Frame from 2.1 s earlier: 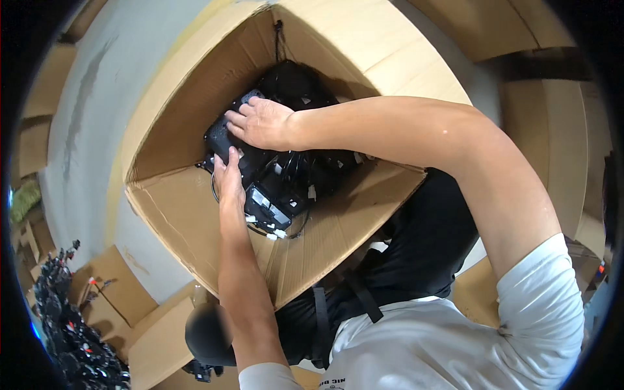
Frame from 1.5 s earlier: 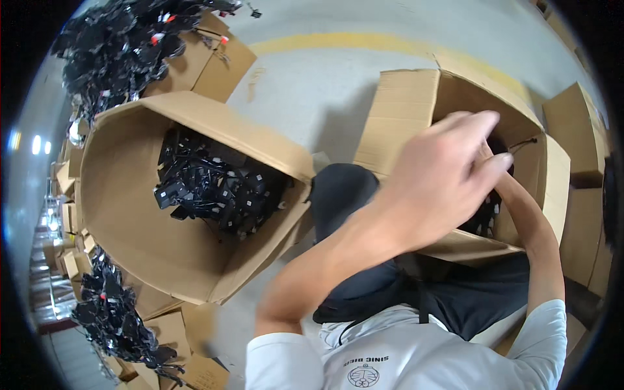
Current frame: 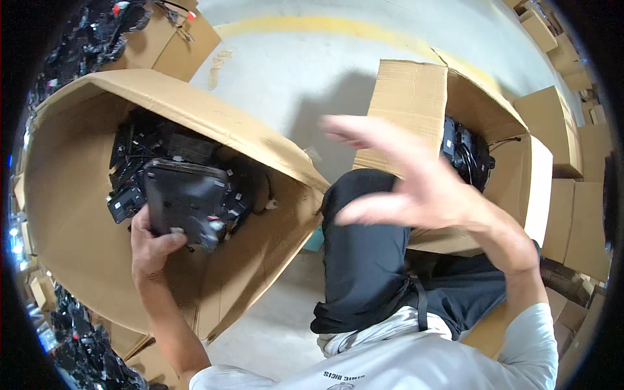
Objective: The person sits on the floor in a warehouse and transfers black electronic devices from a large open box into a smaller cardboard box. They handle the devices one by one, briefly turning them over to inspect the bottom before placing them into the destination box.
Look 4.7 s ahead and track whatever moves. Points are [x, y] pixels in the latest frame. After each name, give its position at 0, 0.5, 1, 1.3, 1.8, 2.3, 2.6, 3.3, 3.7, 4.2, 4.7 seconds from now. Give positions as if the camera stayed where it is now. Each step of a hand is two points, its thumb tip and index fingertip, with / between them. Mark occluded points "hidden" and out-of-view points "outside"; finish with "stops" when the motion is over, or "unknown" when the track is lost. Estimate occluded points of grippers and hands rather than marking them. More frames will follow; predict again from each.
black electronic device: [185, 203] [337, 214] [358, 229] [301, 293] [432, 255] [495, 105] [437, 127] [415, 125] [440, 132] stops
black electronic device: hidden hidden [205, 172] [245, 271] [488, 262] [515, 109] hidden hidden hidden hidden hidden
left hand: [187, 232]/[184, 199] [246, 141]/[244, 136] [188, 183]/[190, 173] [215, 343]/[197, 271] outside/[398, 274] [500, 136]/[485, 120] [428, 122]/[423, 129] [409, 129]/[404, 140] [483, 156]/[469, 157] [193, 176]/[198, 180] [237, 171]/[232, 171]
right hand: [354, 204]/[346, 130] [370, 248]/[373, 194] [382, 251]/[376, 203] [367, 292]/[367, 180] [525, 231]/[513, 195] [525, 172]/[503, 170] [475, 145]/[472, 139] [434, 155]/[435, 125] [444, 159]/[439, 140] [440, 239]/[435, 212] [432, 245]/[430, 217]

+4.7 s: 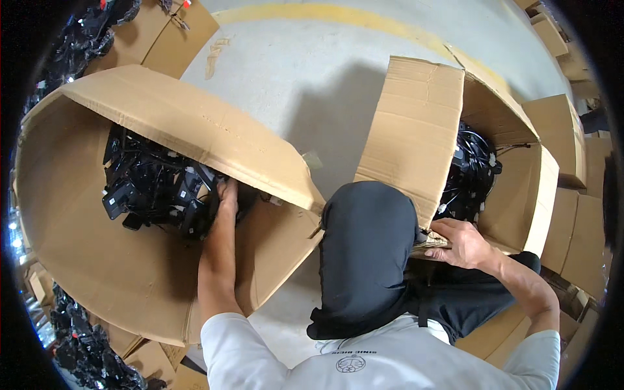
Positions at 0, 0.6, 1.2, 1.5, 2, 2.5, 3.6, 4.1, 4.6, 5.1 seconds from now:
black electronic device: hidden [225, 186] [275, 232] [462, 169] [455, 195] [402, 299] [473, 299] [574, 172] [414, 183] hidden
black electronic device: hidden hidden hidden hidden hidden [315, 339] [478, 285] hidden hidden hidden
left hand: [233, 169]/[229, 168] [212, 167]/[213, 165] [186, 207]/[194, 186] [213, 168]/[210, 168] [218, 166]/[216, 156] [266, 321]/[307, 263] [450, 285]/[449, 264] [527, 153]/[530, 147] [487, 136]/[499, 116] [513, 193]/[513, 182]
right hand: [430, 256]/[430, 225] [432, 251]/[436, 224] [337, 274]/[318, 171] [522, 162]/[498, 133] [511, 191]/[493, 160] [465, 259]/[433, 266] [480, 314]/[501, 279] [585, 217]/[576, 188] [417, 197]/[411, 197] [432, 191]/[429, 192]

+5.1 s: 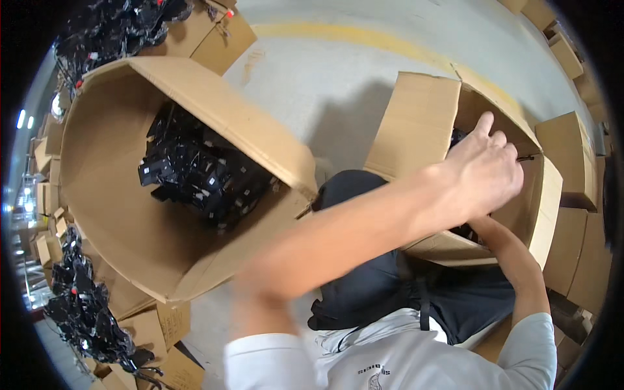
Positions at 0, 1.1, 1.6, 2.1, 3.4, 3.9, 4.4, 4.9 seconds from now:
black electronic device: hidden hidden [242, 190] [294, 302] [564, 179] [544, 147] [453, 205] [443, 203]
left hand: [494, 182]/[494, 173] [260, 178]/[248, 174] [216, 177]/[216, 182] [189, 229]/[172, 199] [528, 256]/[500, 142] [518, 206]/[514, 182] [494, 156]/[510, 140] [487, 71]/[499, 157]
right hand: [438, 200]/[437, 202] [451, 220]/[449, 220] [456, 214]/[455, 211] [321, 318]/[315, 268] [582, 236]/[581, 186] [579, 180]/[561, 162] [452, 214]/[449, 215] [438, 219]/[446, 227]

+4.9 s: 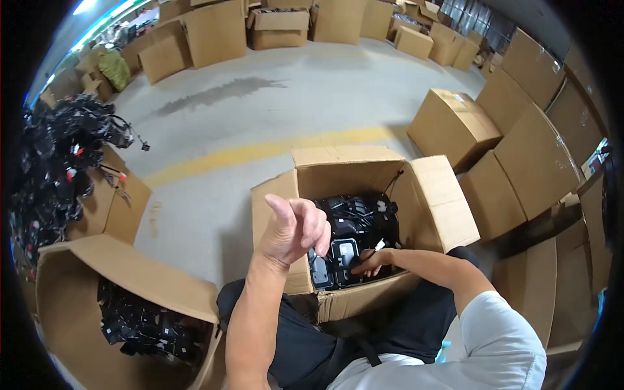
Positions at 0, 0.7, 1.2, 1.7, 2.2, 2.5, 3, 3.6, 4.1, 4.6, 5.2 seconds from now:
black electronic device: hidden hidden hidden hidden [129, 381] outside [180, 361] [230, 336] hidden hidden hidden
black electronic device: hidden hidden hidden hidden [159, 350] [174, 355] [268, 304] [275, 343] [302, 284] [347, 227] [383, 238]
left hand: [261, 190]/[304, 236] [136, 309]/[147, 320] [184, 321]/[176, 322] [164, 328]/[166, 333] [104, 377]/[110, 376] outside [159, 386]/[158, 370] [220, 339]/[231, 318] [256, 300]/[272, 284] [318, 251]/[321, 226] [362, 219]/[354, 216]
right hand: [350, 274]/[362, 274] [375, 263]/[375, 260] [385, 260]/[386, 258] [383, 258]/[383, 256] [248, 335]/[237, 319] [213, 327]/[190, 327] [269, 288]/[253, 275] [280, 347]/[262, 289] [333, 302]/[323, 227] [382, 245]/[362, 201] [379, 230]/[382, 237]

